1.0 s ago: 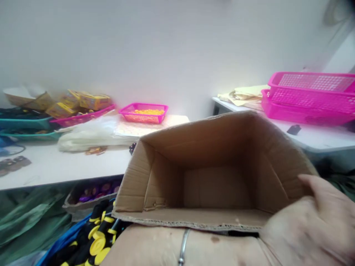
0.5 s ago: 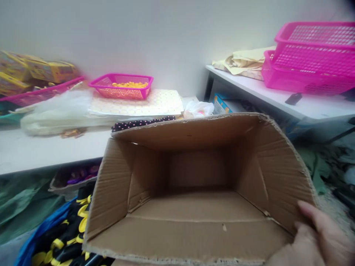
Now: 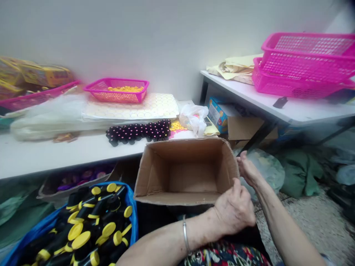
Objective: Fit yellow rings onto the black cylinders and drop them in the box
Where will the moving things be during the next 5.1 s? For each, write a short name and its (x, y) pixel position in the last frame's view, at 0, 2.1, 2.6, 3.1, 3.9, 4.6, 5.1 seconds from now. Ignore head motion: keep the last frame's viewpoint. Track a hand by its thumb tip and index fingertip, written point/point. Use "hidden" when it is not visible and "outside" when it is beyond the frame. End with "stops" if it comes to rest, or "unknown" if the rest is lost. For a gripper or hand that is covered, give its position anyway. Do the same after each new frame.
open brown cardboard box: (187, 172) (198, 153) (193, 156) (180, 168) stops
left hand: (248, 203)/(246, 199) (182, 158)/(179, 158) (183, 188)/(186, 188) outside outside outside outside

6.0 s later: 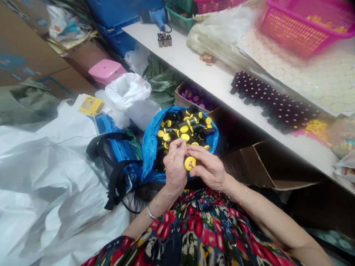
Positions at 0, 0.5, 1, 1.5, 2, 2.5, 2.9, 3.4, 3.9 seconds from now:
black cylinder with yellow cap: (190, 163) (192, 167) (195, 169) (191, 155) hidden hidden hidden hidden hidden
blue bag of black and yellow parts: (181, 142) (181, 142) (181, 142) (181, 142) (174, 148) (173, 147) (175, 149) stops
left hand: (185, 146)/(191, 147) (190, 148)/(196, 163) (196, 151)/(198, 164) (174, 142)/(170, 134) (143, 135)/(140, 144) (180, 102)/(181, 103) (192, 107)/(193, 106) (187, 112)/(187, 112) (200, 114)/(198, 116)
right hand: (190, 176)/(187, 156) (206, 171)/(195, 153) (193, 181)/(188, 164) (184, 163)/(186, 148) (183, 133)/(184, 131) (208, 120)/(207, 121) (210, 115)/(209, 119) (209, 120)/(208, 118) (214, 119)/(209, 117)

